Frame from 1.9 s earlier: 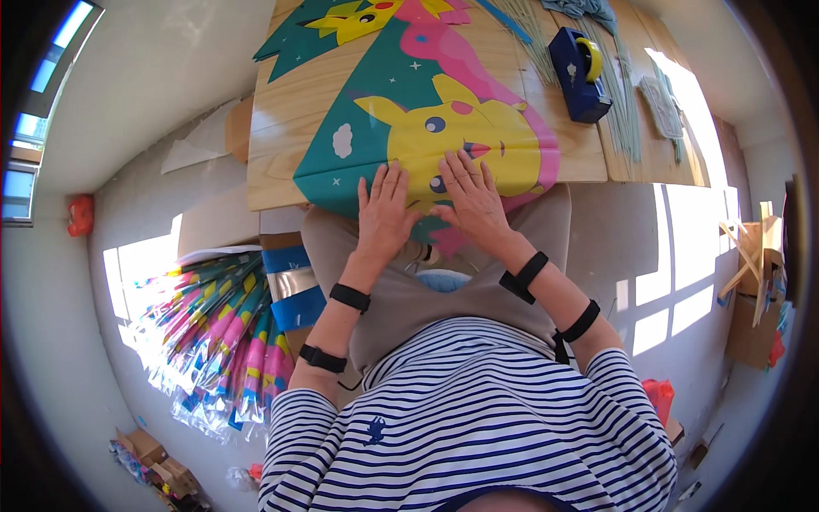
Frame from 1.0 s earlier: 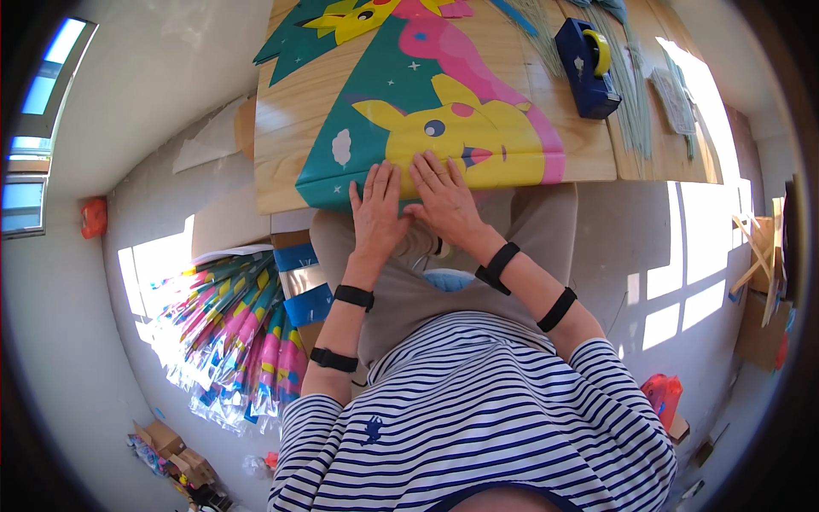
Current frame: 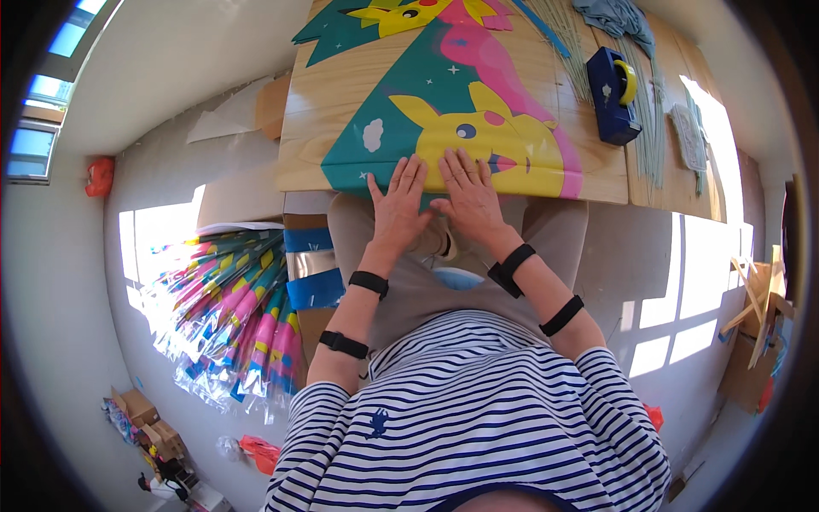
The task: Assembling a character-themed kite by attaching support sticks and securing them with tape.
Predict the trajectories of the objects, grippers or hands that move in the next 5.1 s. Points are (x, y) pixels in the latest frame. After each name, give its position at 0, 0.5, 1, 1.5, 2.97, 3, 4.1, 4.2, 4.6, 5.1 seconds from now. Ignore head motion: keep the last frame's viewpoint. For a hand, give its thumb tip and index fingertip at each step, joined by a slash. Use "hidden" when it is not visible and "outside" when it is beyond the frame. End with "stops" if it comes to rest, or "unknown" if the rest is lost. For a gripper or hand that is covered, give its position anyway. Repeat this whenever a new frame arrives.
blue ribbon strip: hidden hidden hidden hidden (334, 219) (334, 219) (369, 219) (373, 231) (335, 273) (293, 13)
left hand: (430, 211)/(422, 166) (341, 187)/(311, 162) (418, 209)/(413, 166) (416, 214)/(411, 166) (306, 256)/(296, 247) (313, 265)/(305, 256) (386, 255)/(388, 250) (390, 267)/(394, 262) (327, 286)/(330, 273) outside
right hand: (437, 203)/(444, 160) (439, 206)/(445, 163) (418, 207)/(429, 162) (484, 200)/(504, 162) (476, 195)/(478, 152) (477, 194)/(479, 152) (487, 208)/(492, 161) (485, 208)/(491, 160) (485, 210)/(482, 162) (462, 220)/(467, 168)

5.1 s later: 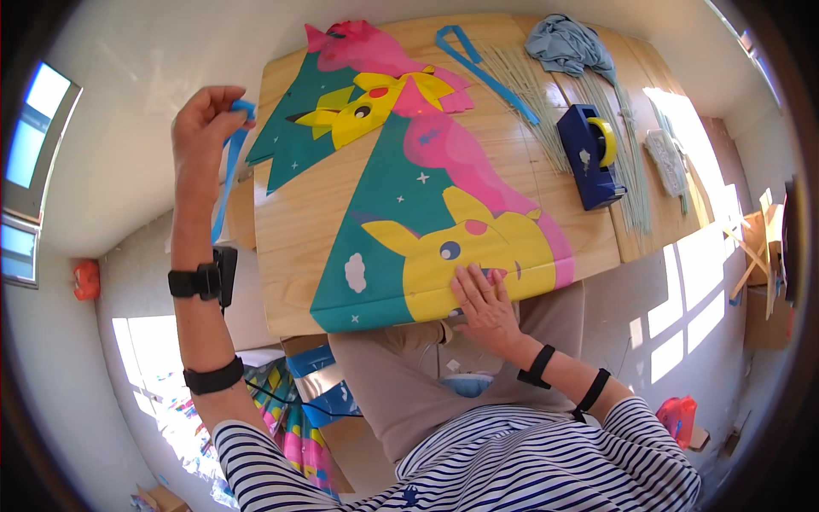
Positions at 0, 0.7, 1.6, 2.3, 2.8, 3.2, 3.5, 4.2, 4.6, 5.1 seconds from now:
blue ribbon strip: (233, 156) (462, 47) (456, 50) stops
thin pale support stick: hidden hidden hidden hidden (634, 161) (639, 177) (646, 185) (441, 286) stops
left hand: (239, 113)/(244, 92) (465, 71)/(467, 52) (428, 315)/(424, 285) (423, 314)/(419, 284) (428, 314)/(422, 285) (430, 312)/(424, 283) (429, 313)/(425, 283) (387, 310)/(387, 299) (388, 295)/(388, 291) (397, 293)/(397, 292)
right hand: (460, 329)/(456, 281) (457, 322)/(446, 290) (494, 310)/(510, 267) (621, 198)/(617, 197) (638, 192)/(636, 191) (636, 219)/(638, 220) (645, 228)/(647, 229) (503, 280)/(501, 278) (504, 280)/(498, 275) (499, 288)/(498, 279)

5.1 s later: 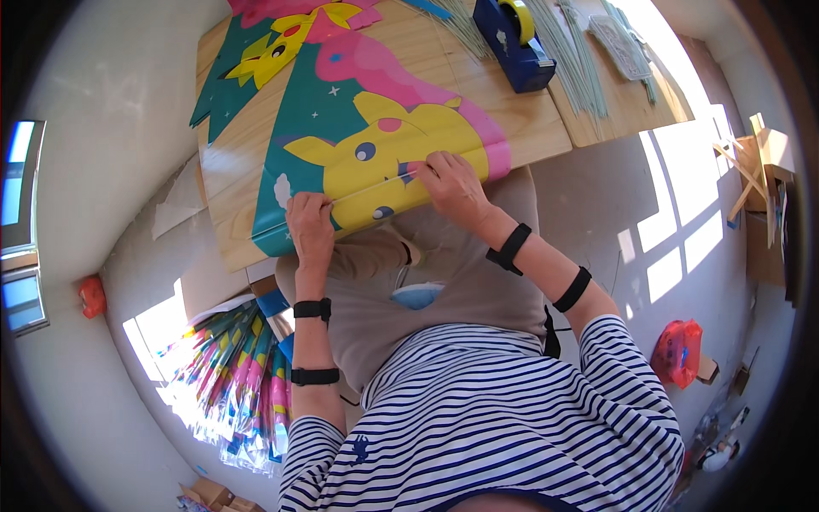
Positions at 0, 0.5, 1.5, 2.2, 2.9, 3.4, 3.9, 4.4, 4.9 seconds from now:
thin pale support stick: (371, 188) (383, 182) (384, 181) (359, 189) (355, 191) (350, 192) (371, 179) (447, 191) (447, 191)
left hand: (330, 205)/(328, 204) (333, 203)/(332, 201) (338, 203)/(337, 201) (340, 204)/(338, 202) (334, 204)/(332, 199) (330, 207)/(330, 205) (325, 214)/(325, 212) (344, 244)/(343, 243) (357, 240)/(356, 237)
right hand: (430, 183)/(425, 173) (470, 185)/(468, 172) (439, 201)/(436, 168) (435, 211)/(434, 170) (437, 211)/(433, 170) (437, 210)/(435, 170) (461, 174)/(463, 149) (550, 95)/(555, 97) (573, 102)/(571, 100)

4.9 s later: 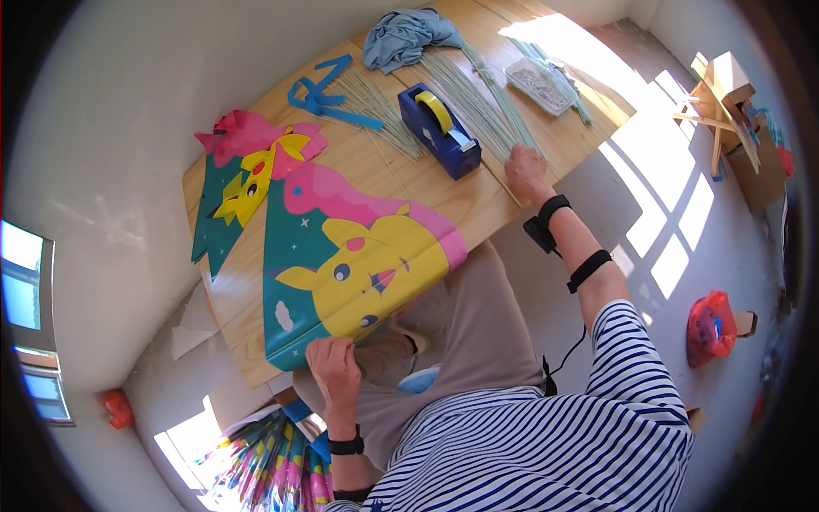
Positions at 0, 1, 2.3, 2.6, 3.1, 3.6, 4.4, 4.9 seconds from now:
thin pale support stick: (502, 125) (373, 276) (369, 290) (365, 309) (368, 307) (515, 259) (474, 211) (520, 259)
strip of clear tape: hidden hidden hidden (469, 139) (467, 144) (534, 246) (558, 276) (550, 279)
left hand: (351, 347)/(350, 345) (378, 286)/(378, 279) (361, 288)/(359, 288) (360, 307)/(357, 307) (361, 305)/(359, 304) (512, 251)/(511, 252) (465, 195)/(466, 195) (513, 246)/(512, 246)
right hand: (514, 160)/(513, 159) (485, 324)/(487, 319) (491, 295)/(490, 295) (474, 132)/(477, 131) (466, 132)/(472, 137) (595, 335)/(594, 338) (604, 344)/(602, 348) (591, 349)/(591, 351)

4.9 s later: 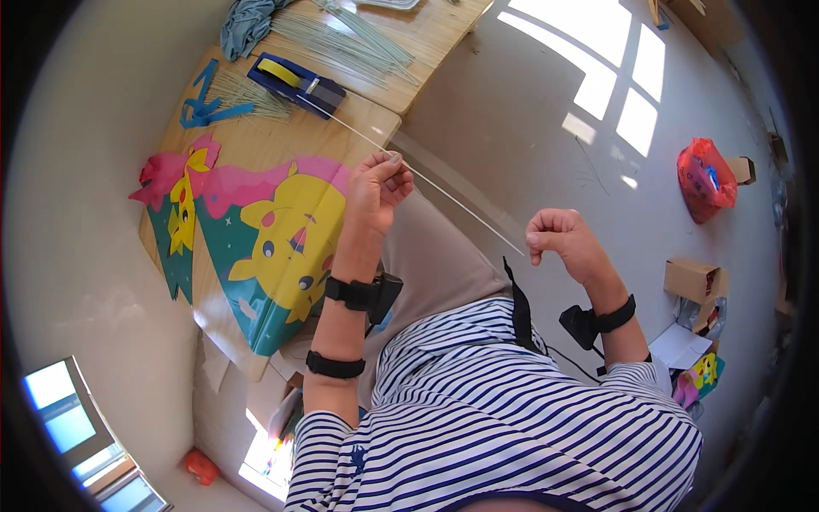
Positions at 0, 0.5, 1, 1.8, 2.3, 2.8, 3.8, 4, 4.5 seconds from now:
thin pale support stick: (409, 168) (373, 138) (373, 162) (425, 172) (331, 117) (407, 182) (299, 133) (298, 125) (277, 60)
left hand: (395, 157)/(395, 158) (354, 126)/(352, 123) (353, 150)/(356, 148) (412, 165)/(412, 165) (312, 109)/(309, 107) (388, 171)/(390, 170) (282, 123)/(281, 125) (279, 116)/(278, 116) (253, 48)/(249, 48)
right hand: (530, 238)/(532, 240) (535, 238)/(538, 243) (550, 242)/(551, 246) (546, 249)/(549, 252) (556, 251)/(559, 254) (554, 251)/(556, 253) (557, 246)/(558, 245) (556, 246)/(557, 246) (548, 249)/(549, 248)

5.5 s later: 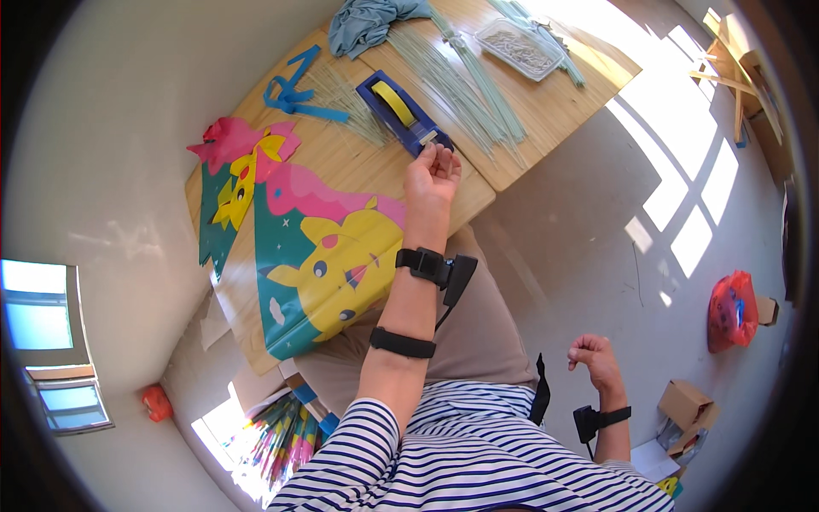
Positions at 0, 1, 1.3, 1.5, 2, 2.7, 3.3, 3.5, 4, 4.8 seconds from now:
strip of clear tape: (512, 250) (516, 256) (459, 279) (421, 293) (309, 365) (288, 347) (306, 318) (311, 308) (324, 298) (326, 300)
left hand: (427, 143)/(430, 146) (437, 147)/(431, 146) (331, 196)/(321, 186) (256, 268)/(244, 259) (206, 385)/(198, 381) (224, 390)/(219, 389) (251, 358)/(246, 357) (256, 352)/(250, 352) (263, 351)/(260, 349) (267, 346)/(261, 345)
right hand: (571, 353)/(572, 354) (575, 347)/(575, 350) (561, 332)/(563, 331) (549, 322)/(551, 321) (487, 313)/(489, 310) (391, 258)/(390, 256) (396, 237)/(393, 235) (400, 235)/(399, 233) (411, 221)/(416, 215) (416, 220)/(422, 216)

